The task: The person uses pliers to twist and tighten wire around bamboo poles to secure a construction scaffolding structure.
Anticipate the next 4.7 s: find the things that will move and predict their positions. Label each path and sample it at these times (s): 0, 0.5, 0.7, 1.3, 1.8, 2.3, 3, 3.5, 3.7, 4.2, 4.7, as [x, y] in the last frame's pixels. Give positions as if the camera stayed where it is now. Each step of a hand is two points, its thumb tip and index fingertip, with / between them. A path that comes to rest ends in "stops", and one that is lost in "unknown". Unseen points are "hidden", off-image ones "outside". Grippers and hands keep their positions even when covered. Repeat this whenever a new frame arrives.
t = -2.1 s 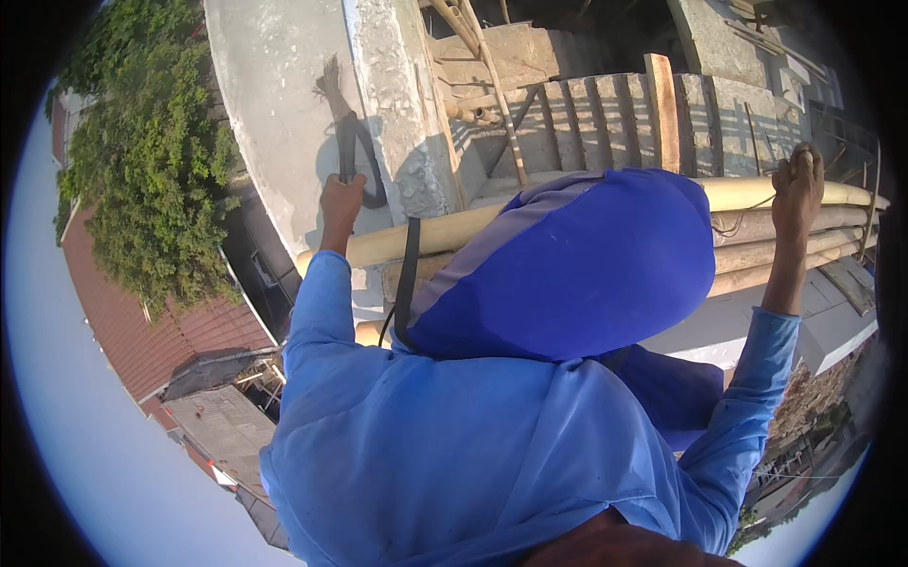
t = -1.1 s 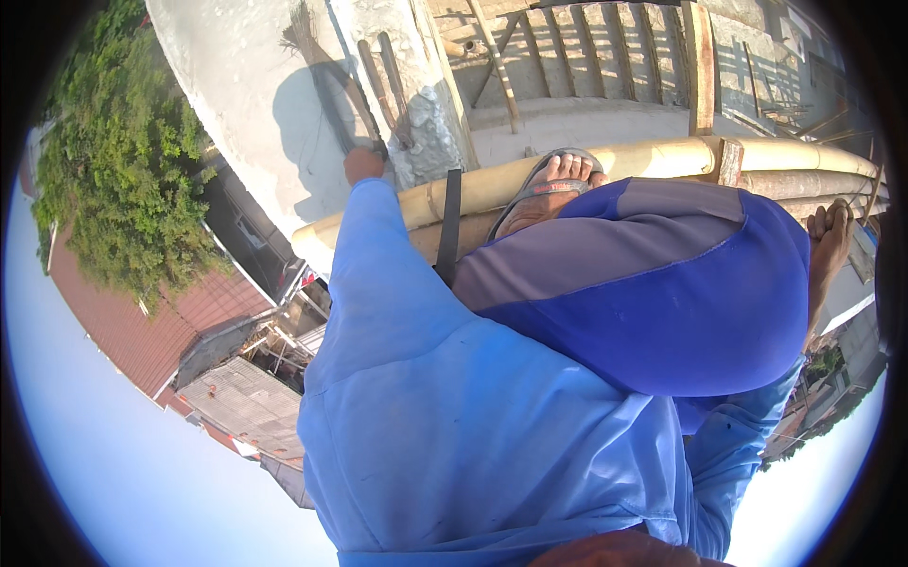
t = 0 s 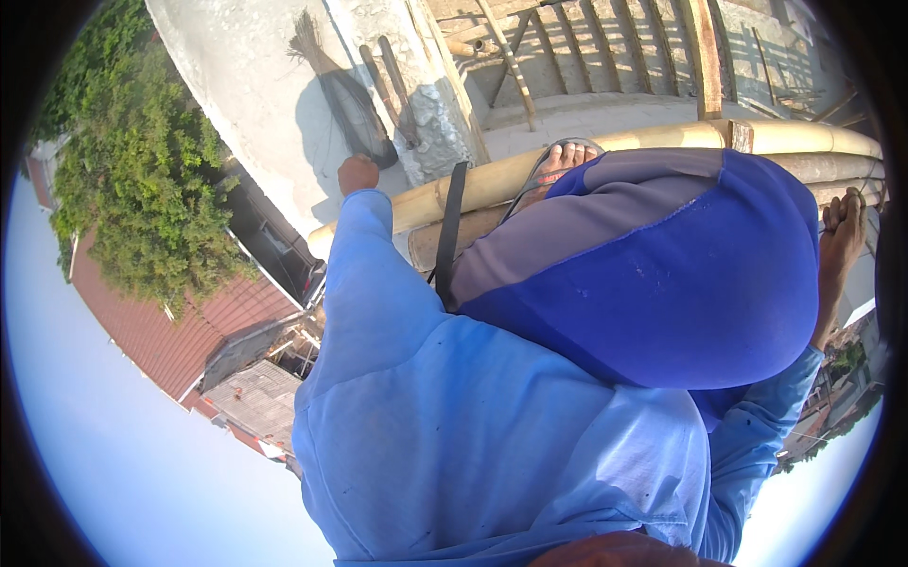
looped bundle of dark tie wire: [340, 94] [342, 93] [341, 93] [343, 94] [344, 95] [343, 97] [349, 106] [353, 118] [373, 133] [379, 152] [377, 152]
short bent piece of twisted wire: hidden [821, 236] [822, 238] [818, 240] [816, 244] [813, 245] [809, 244] [805, 227] [801, 236] [800, 224] [799, 203]
left hand: [369, 164]/[367, 161] [373, 160]/[366, 161] [372, 160]/[366, 157] [364, 162]/[359, 158] [354, 162]/[349, 160] [360, 166]/[359, 164] [385, 172]/[382, 171] [381, 207]/[381, 206] [404, 249]/[403, 251] [399, 287]/[397, 290] [283, 185]/[282, 185]
right hand: [848, 194]/[844, 190] [849, 198]/[843, 189] [850, 200]/[844, 188] [851, 197]/[843, 184] [846, 203]/[840, 192] [845, 205]/[838, 195] [840, 200]/[834, 192] [838, 182]/[832, 170] [832, 187]/[826, 175] [826, 173]/[819, 163] [829, 146]/[820, 135]

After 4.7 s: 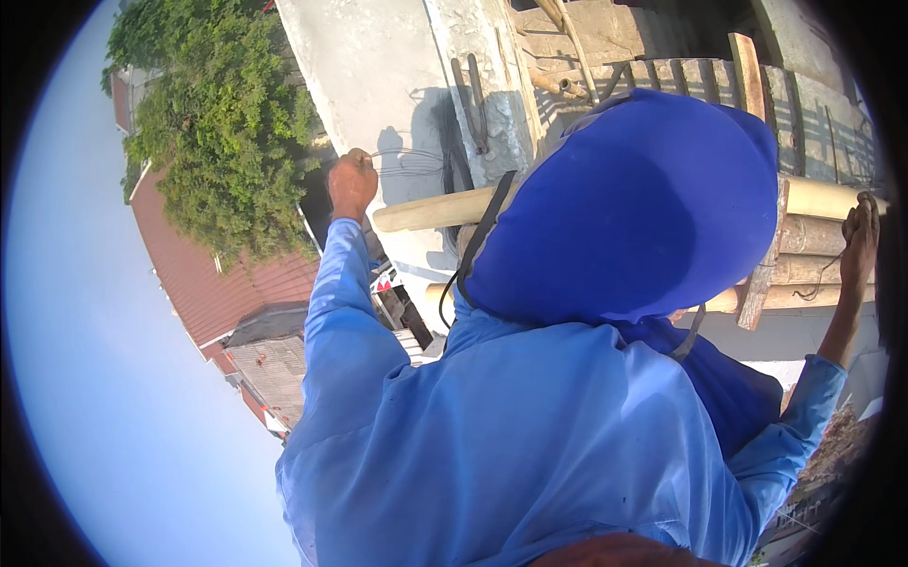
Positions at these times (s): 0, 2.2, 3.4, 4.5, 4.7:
looped bundle of dark tie wire: [453, 153] [842, 190] [818, 200] [802, 182] [810, 194]
thin strands of tie wire: hidden [820, 104] [800, 107] [748, 98] outside
left hand: [366, 159]/[365, 159] [767, 83]/[780, 85] [752, 85]/[758, 83] [698, 87]/[666, 70] outside

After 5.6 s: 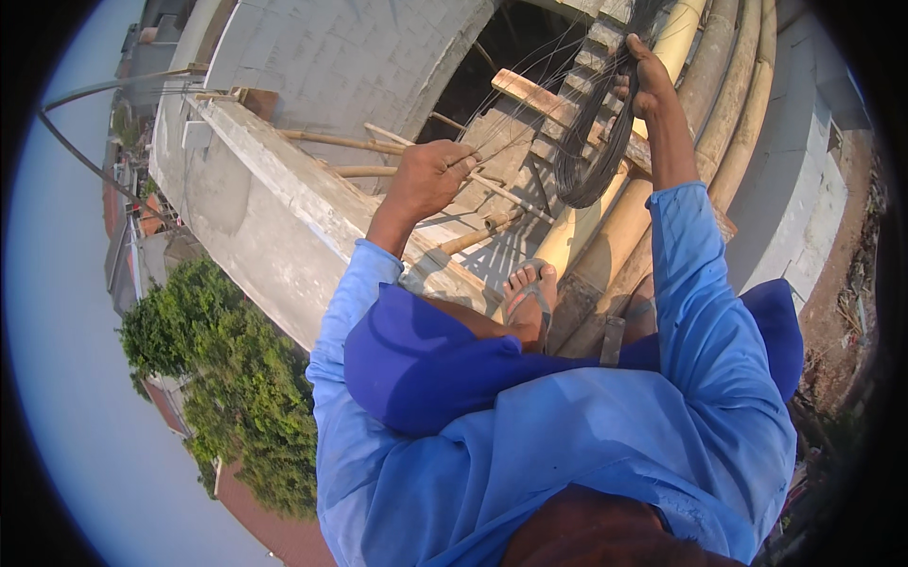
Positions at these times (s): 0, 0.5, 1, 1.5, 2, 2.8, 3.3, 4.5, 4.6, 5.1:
looped bundle of dark tie wire: [606, 102] [610, 113] [607, 118] [609, 118] [611, 118] [615, 121] [610, 125] [612, 100] stops
thin strands of tie wire: [490, 120] [508, 146] [504, 146] [513, 147] [504, 131] [513, 148] [512, 150] [520, 127] [526, 132] [512, 100]
left hand: [474, 161]/[474, 154] [489, 184]/[484, 175] [487, 181]/[478, 187] [487, 185]/[480, 187] [472, 173]/[464, 180] [489, 191]/[488, 184] [486, 192]/[479, 190] [480, 191]/[471, 186] [481, 199]/[473, 193] [468, 164]/[466, 159]
right hand: [627, 35]/[614, 48] [626, 37]/[615, 51] [619, 41]/[607, 55] [616, 42]/[605, 57] [615, 45]/[606, 61] [616, 48]/[608, 64] [614, 50]/[605, 66] [604, 53]/[595, 66] [598, 55]/[588, 71] [611, 55]/[599, 68]

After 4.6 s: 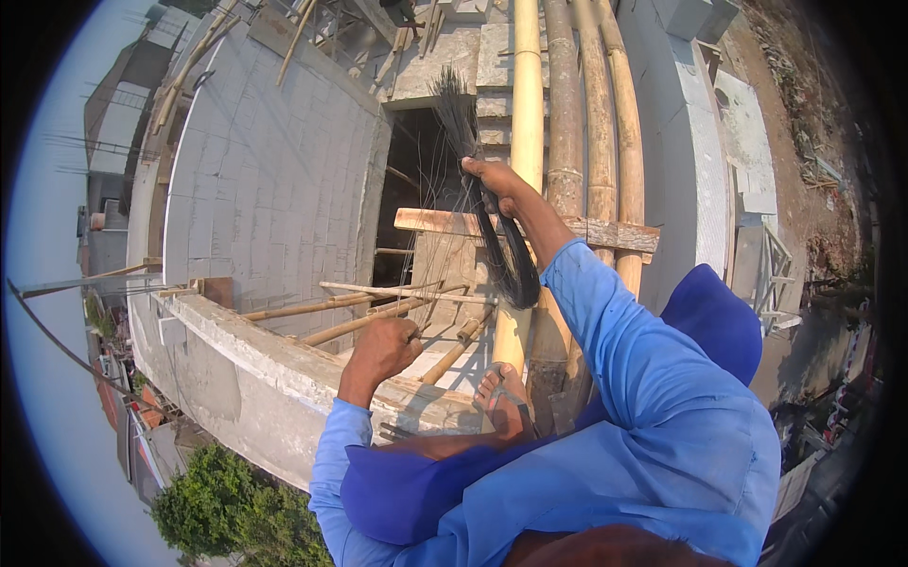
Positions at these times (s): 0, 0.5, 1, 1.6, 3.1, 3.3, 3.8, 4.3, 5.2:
looped bundle of dark tie wire: [485, 196] [489, 193] [507, 186] [516, 165] [418, 267] [393, 273] [311, 409] [366, 474] hidden
short bent piece of twisted wire: hidden hidden hidden hidden [470, 312] [467, 293] [491, 220] [454, 163] [370, 298]
thin strands of tie wire: [426, 269] [402, 249] [422, 278] [261, 426] [371, 348] [346, 386] [298, 460] [360, 505] [339, 323]
left hand: [414, 343]/[406, 340] [392, 318]/[387, 315] [408, 314]/[404, 318] [271, 407]/[286, 396] [388, 347]/[402, 352] [371, 352]/[384, 356] [329, 457]/[337, 455] [375, 496]/[381, 497] [317, 344]/[321, 340]
right hand: [459, 162]/[459, 180] [471, 154]/[469, 170] [500, 138]/[495, 153] [530, 115]/[517, 135] [433, 246]/[426, 252] [440, 246]/[441, 248] [469, 184]/[468, 186] [472, 169]/[465, 160] [364, 295]/[367, 302]

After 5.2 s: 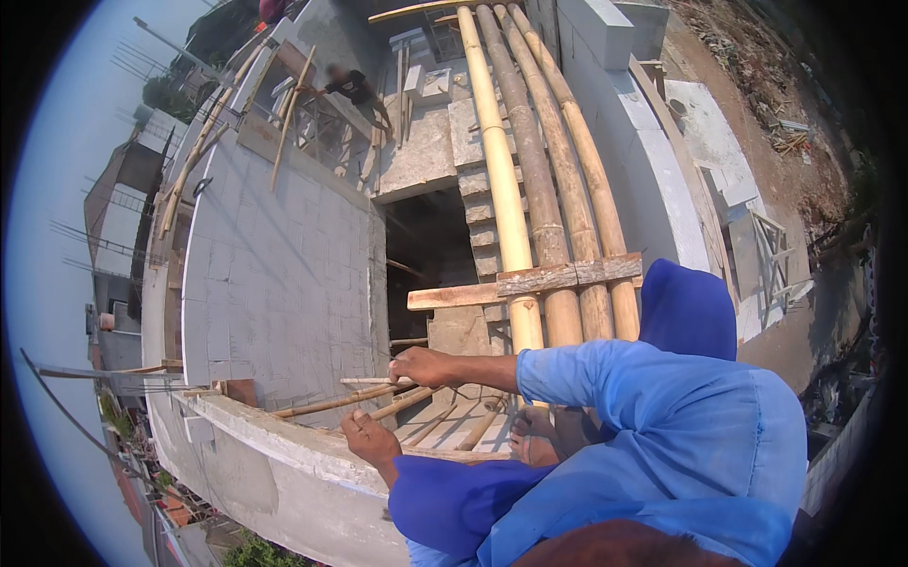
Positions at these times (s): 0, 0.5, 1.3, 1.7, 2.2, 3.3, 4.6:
short bent piece of twisted wire: [396, 371] [411, 301] [473, 213] [510, 193] [514, 185] [525, 196] [476, 226]
thin strands of tie wire: [372, 397] [408, 351] [443, 277] [468, 288] [442, 270] [455, 363] [455, 314]
left hand: [354, 417]/[358, 415] [410, 376]/[417, 381] [437, 333]/[427, 341] [436, 360]/[431, 362] [400, 333]/[400, 334] [439, 388]/[445, 382] [447, 336]/[449, 326]
right hand: [391, 368]/[394, 376] [406, 295]/[408, 309] [469, 207]/[468, 215] [514, 169]/[512, 175] [529, 151]/[526, 159] [552, 150]/[542, 149] [477, 189]/[472, 196]

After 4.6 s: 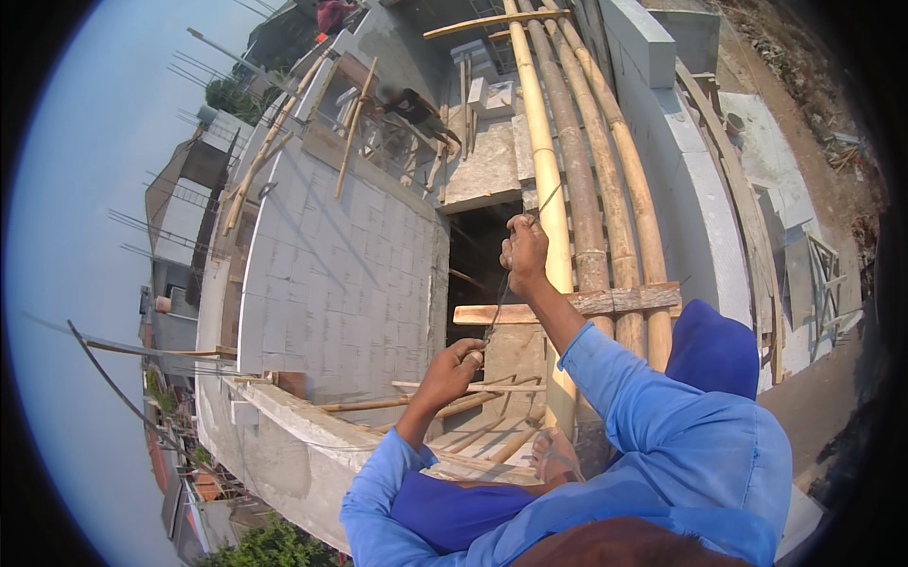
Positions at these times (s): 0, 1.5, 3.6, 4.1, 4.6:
short bent piece of twisted wire: [516, 252] [482, 280] [460, 282] [456, 311] [446, 322]
thin strands of tie wire: [490, 333] [450, 284] [455, 305] [435, 300] [438, 302]
left hand: [480, 353]/[484, 343] [444, 315]/[448, 309] [449, 308]/[455, 312] [431, 296]/[434, 296] [426, 301]/[426, 292]
right hand: [520, 217]/[514, 223] [475, 249]/[466, 257] [457, 262]/[458, 267] [438, 301]/[444, 305] [427, 311]/[431, 312]

